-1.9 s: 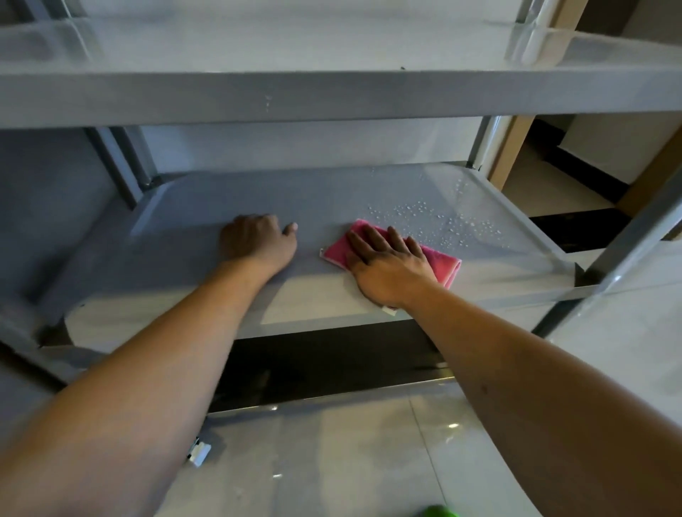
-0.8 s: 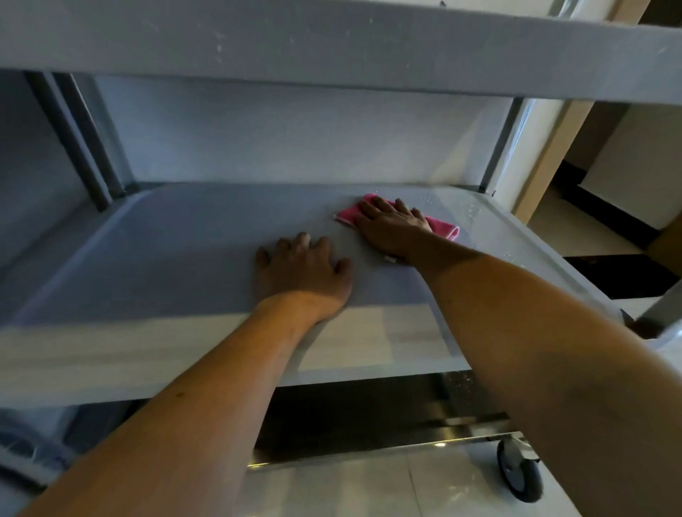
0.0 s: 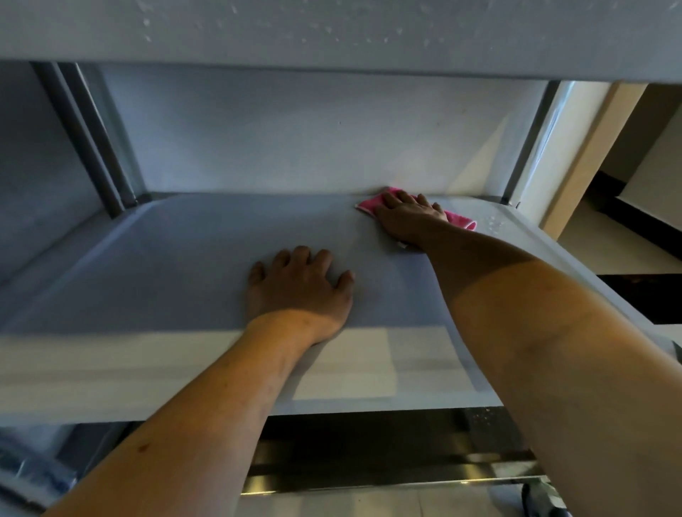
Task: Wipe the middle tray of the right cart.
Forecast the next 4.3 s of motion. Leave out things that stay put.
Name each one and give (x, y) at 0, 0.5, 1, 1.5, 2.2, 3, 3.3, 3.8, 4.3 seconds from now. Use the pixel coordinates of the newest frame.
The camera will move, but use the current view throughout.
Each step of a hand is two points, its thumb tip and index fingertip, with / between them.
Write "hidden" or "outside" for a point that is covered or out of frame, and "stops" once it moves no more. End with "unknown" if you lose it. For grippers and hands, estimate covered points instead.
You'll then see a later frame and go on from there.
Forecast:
pink cleaning cloth: (413, 214) (486, 219) (497, 219) (513, 268) (478, 332) (645, 359) (599, 333) (526, 257) (492, 217)
left hand: (349, 270)/(330, 264) (341, 265)/(325, 274) (341, 270)/(324, 277) (339, 272)/(324, 275) (342, 279)/(324, 274) (342, 277)/(323, 274) (340, 274)/(320, 274) (343, 270)/(331, 264) (343, 272)/(334, 272)
right hand: (376, 205)/(386, 191) (442, 205)/(456, 194) (466, 212)/(474, 202) (458, 258)/(461, 235) (411, 324)/(414, 281) (569, 341)/(564, 299) (525, 312)/(531, 280) (475, 240)/(484, 225) (443, 203)/(458, 196)

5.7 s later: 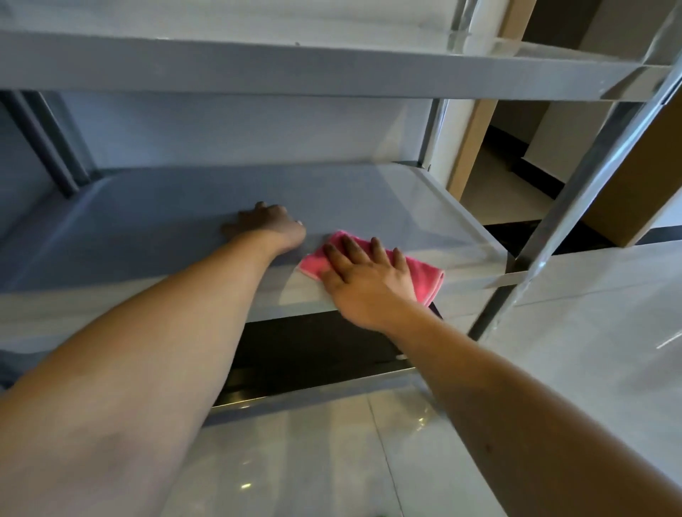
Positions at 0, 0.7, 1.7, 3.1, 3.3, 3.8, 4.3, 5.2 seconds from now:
pink cleaning cloth: (371, 272) (316, 251) (267, 195) (182, 295) (250, 279) (473, 240) (249, 242) (412, 231)
left hand: (298, 221)/(278, 219) (227, 229)/(212, 209) (203, 217)/(195, 199) (63, 276)/(49, 250) (120, 256)/(105, 228) (176, 256)/(166, 233) (131, 267)/(118, 242) (194, 254)/(186, 230)
right hand: (322, 266)/(325, 235) (267, 254)/(271, 226) (224, 198)/(228, 182) (115, 316)/(116, 272) (194, 283)/(203, 249) (434, 236)/(445, 218) (193, 251)/(208, 220) (363, 225)/(380, 203)

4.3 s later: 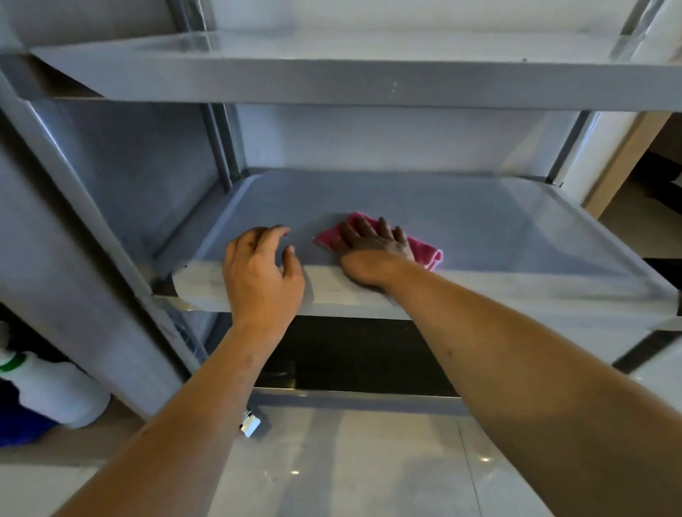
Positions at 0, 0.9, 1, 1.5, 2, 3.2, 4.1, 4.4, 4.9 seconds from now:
pink cleaning cloth: (378, 243) (550, 252) (582, 260) (599, 270) (373, 239) (275, 192) (265, 226) (266, 249) (254, 276)
left hand: (292, 251)/(285, 230) (343, 248)/(339, 226) (364, 244)/(359, 223) (457, 241)/(448, 217) (317, 232)/(306, 209) (208, 260)/(212, 286) (206, 254)/(201, 250) (122, 206)/(63, 153) (113, 205)/(72, 200)
right hand: (332, 245)/(343, 218) (495, 240)/(512, 219) (521, 248)/(537, 226) (542, 254)/(561, 232) (325, 242)/(338, 212) (236, 194)/(245, 180) (215, 236)/(227, 210) (204, 261)/(216, 231) (193, 282)/(204, 251)

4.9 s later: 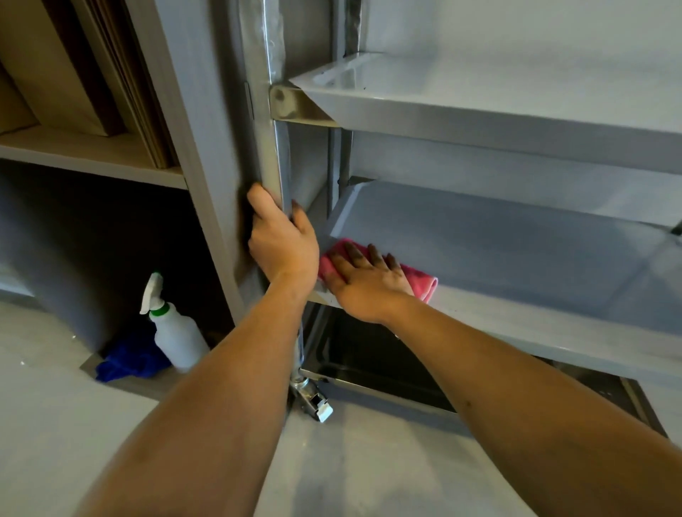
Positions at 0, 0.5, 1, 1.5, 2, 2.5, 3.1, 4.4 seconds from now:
pink cleaning cloth: (375, 274) (371, 239) (387, 195) (377, 212) (398, 266) (409, 263) (476, 209) (483, 297)
left hand: (291, 199)/(263, 191) (291, 199)/(255, 184) (293, 198)/(257, 184) (293, 196)/(254, 187) (329, 213)/(331, 179) (376, 221)/(374, 206) (375, 216)/(363, 203) (488, 216)/(488, 254)
right hand: (328, 271)/(331, 245) (326, 240)/(335, 216) (349, 191)/(357, 182) (341, 207)/(346, 194) (357, 264)/(355, 239) (365, 270)/(358, 240) (441, 203)/(445, 193) (492, 271)/(474, 262)

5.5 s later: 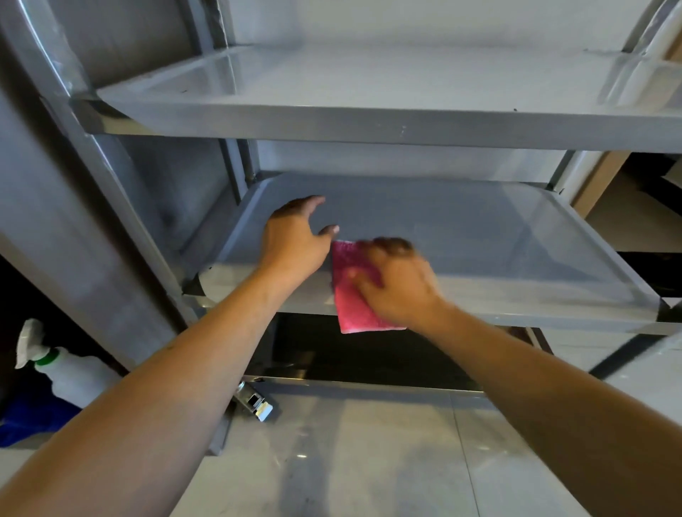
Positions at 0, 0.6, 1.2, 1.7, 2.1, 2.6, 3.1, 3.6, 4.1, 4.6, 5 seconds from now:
pink cleaning cloth: (369, 285) (412, 238) (572, 268) (368, 262) (349, 221) (535, 238) (491, 270) (428, 274) (538, 222) (458, 190) (345, 217)
left hand: (337, 225)/(320, 194) (348, 222)/(331, 194) (360, 236)/(345, 207) (342, 222)/(324, 199) (341, 217)/(320, 193) (381, 232)/(358, 197) (368, 232)/(346, 208) (353, 225)/(337, 207) (386, 231)/(365, 203) (390, 230)/(367, 200) (364, 217)/(342, 189)
right hand: (351, 268)/(358, 240) (377, 244)/(384, 218) (521, 262)/(538, 242) (330, 288)/(333, 242) (320, 244)/(320, 213) (496, 242)/(503, 217) (448, 275)/(455, 245) (400, 286)/(397, 253) (495, 221)/(512, 205) (420, 194)/(433, 180) (333, 239)/(328, 210)

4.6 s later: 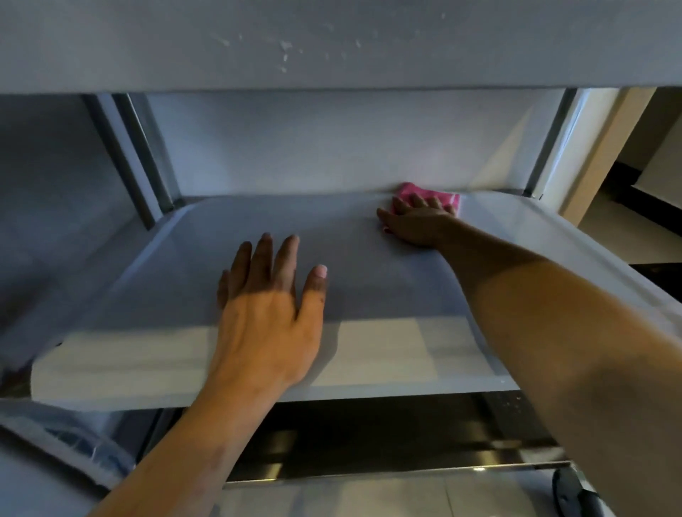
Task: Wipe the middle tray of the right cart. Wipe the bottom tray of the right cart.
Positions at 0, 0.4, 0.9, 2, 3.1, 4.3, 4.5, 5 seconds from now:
pink cleaning cloth: (424, 208) (272, 251) (395, 287) (337, 509) outside (288, 449) (259, 439) (235, 402)
left hand: (318, 270)/(291, 227) (269, 254)/(241, 212) (242, 249)/(224, 217) (229, 375)/(251, 313) (275, 471)/(273, 449) (211, 439)/(197, 408) (183, 455)/(174, 422) (175, 467)/(174, 439)
right hand: (377, 215)/(394, 198) (254, 284)/(249, 242) (355, 302)/(356, 255) (373, 411)/(330, 446) (329, 460)/(310, 492) (235, 476)/(252, 414) (207, 463)/(225, 408) (191, 428)/(205, 379)

